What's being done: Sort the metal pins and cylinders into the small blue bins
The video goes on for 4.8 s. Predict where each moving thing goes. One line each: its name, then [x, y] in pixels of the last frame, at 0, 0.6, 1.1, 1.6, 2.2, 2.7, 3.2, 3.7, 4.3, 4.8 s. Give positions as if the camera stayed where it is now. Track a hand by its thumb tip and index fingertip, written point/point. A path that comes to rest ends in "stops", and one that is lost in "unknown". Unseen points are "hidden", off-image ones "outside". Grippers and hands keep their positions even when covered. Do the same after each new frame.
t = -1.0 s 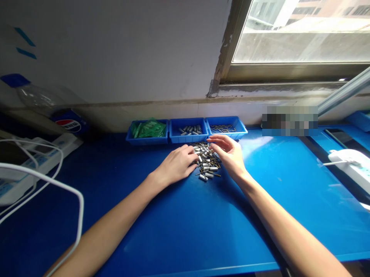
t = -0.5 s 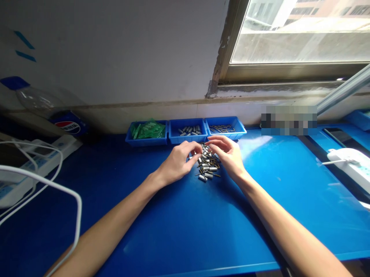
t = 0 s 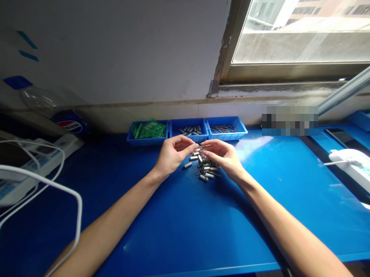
thin metal pin: [199, 146] [213, 129] hidden hidden hidden hidden hidden hidden hidden hidden
thin metal pin: hidden hidden hidden hidden hidden hidden hidden hidden [193, 159] [197, 152]
left hand: [202, 147]/[195, 147] [203, 165]/[206, 163] [202, 166]/[202, 169] [203, 152]/[200, 151] [204, 152]/[196, 150] [202, 154]/[197, 152] [201, 165]/[198, 168] [197, 165]/[197, 167] [184, 168]/[188, 170] [192, 157]/[197, 155]
right hand: [202, 153]/[201, 146] [218, 138]/[220, 127] [214, 141]/[214, 136] [206, 150]/[204, 145] [203, 153]/[201, 149] [207, 148]/[206, 144] [212, 143]/[213, 132] [212, 145]/[212, 135] [212, 146]/[210, 137] [209, 147]/[208, 141]

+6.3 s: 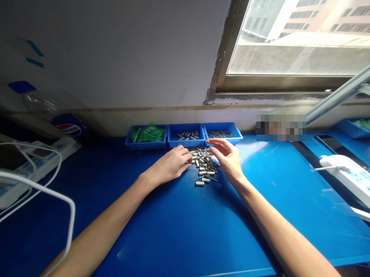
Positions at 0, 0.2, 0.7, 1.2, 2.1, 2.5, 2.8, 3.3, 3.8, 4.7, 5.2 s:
thin metal pin: hidden [192, 154] [198, 153] [202, 151] hidden hidden hidden hidden hidden hidden hidden
thin metal pin: hidden hidden hidden hidden hidden hidden hidden [195, 164] [193, 154] [207, 147] hidden
left hand: [191, 164]/[191, 165] [191, 157]/[191, 155] [196, 157]/[195, 150] [194, 156]/[193, 155] [199, 176]/[197, 178] [198, 178]/[198, 178] [194, 173]/[196, 177] [190, 170]/[196, 168] [191, 159]/[193, 155] [195, 160]/[198, 154] [195, 160]/[196, 160]
right hand: [210, 146]/[210, 141] [209, 148]/[207, 143] [201, 156]/[198, 152] [204, 151]/[202, 150] [213, 143]/[212, 137] [212, 144]/[210, 138] [211, 145]/[209, 140] [210, 146]/[208, 142] [206, 152]/[203, 150] [209, 146]/[207, 146] [212, 144]/[210, 139]

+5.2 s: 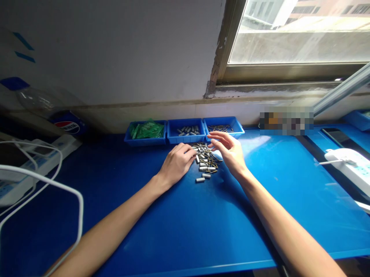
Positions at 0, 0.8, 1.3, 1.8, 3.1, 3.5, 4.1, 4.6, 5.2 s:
thin metal pin: hidden hidden hidden hidden hidden hidden hidden [222, 154] [214, 152]
left hand: [195, 156]/[197, 156] [200, 149]/[194, 148] [200, 151]/[195, 149] [204, 161]/[210, 162] [211, 156]/[210, 158] [209, 152]/[204, 155] [204, 149]/[203, 150] [206, 149]/[207, 148] [210, 155]/[210, 156]
right hand: [212, 140]/[210, 134] [204, 150]/[202, 147] [204, 150]/[201, 147] [217, 139]/[216, 133] [216, 159]/[214, 157] [214, 152]/[213, 151] [225, 153]/[222, 149] [224, 156]/[222, 154] [218, 153]/[219, 151]

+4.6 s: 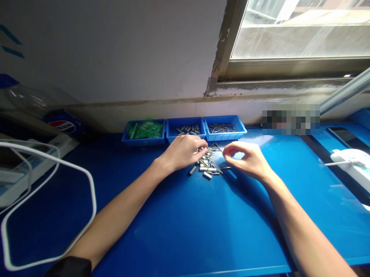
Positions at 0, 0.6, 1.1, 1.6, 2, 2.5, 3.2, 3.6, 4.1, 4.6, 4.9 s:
thin metal pin: [223, 155] [215, 153] [217, 144] hidden hidden hidden hidden hidden hidden hidden hidden
thin metal pin: hidden hidden hidden hidden hidden hidden hidden [219, 154] [213, 153] [210, 150] hidden
left hand: [206, 150]/[208, 148] [211, 156]/[210, 157] [205, 149]/[203, 151] [204, 148]/[204, 150] [205, 149]/[205, 151] [209, 150]/[211, 150] [205, 150]/[207, 149] [205, 150]/[205, 151] [205, 150]/[208, 149] [206, 151]/[203, 154] [201, 146]/[198, 146]
right hand: [225, 157]/[224, 155] [219, 154]/[221, 152] [220, 148]/[221, 140] [218, 153]/[214, 148] [221, 153]/[217, 152] [220, 149]/[219, 145] [226, 143]/[226, 134] [222, 154]/[218, 149] [216, 156]/[217, 153] [214, 154]/[214, 152] [221, 148]/[221, 133]

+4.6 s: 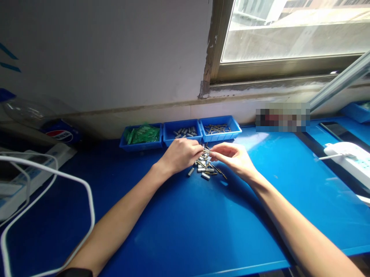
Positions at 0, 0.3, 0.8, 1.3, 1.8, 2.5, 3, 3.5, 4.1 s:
left hand: [203, 153]/[201, 155] [198, 148]/[195, 148] [198, 148]/[196, 149] [197, 148]/[196, 148] [200, 150]/[201, 147] [206, 156]/[201, 157] [200, 150]/[198, 152] [201, 152]/[199, 154] [204, 153]/[203, 153]
right hand: [211, 155]/[210, 153] [217, 149]/[217, 133] [217, 158]/[200, 148] [213, 154]/[206, 151] [214, 151]/[216, 146] [211, 155]/[214, 151] [219, 148]/[219, 131] [216, 155]/[211, 150] [213, 152]/[214, 147]

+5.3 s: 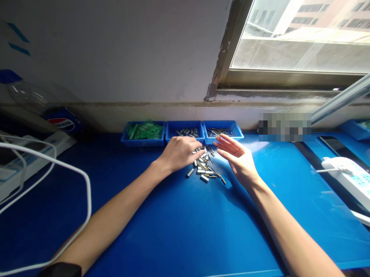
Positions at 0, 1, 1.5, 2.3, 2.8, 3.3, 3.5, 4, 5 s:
thin metal pin: hidden hidden hidden hidden [215, 152] [210, 152] [208, 154] [219, 131] hidden
right hand: [218, 152]/[220, 137] [215, 154]/[214, 148] [216, 151]/[215, 150] [217, 153]/[217, 143] [217, 154]/[216, 149] [213, 156]/[214, 149] [213, 157]/[212, 152] [221, 149]/[220, 136] [220, 155]/[215, 151]

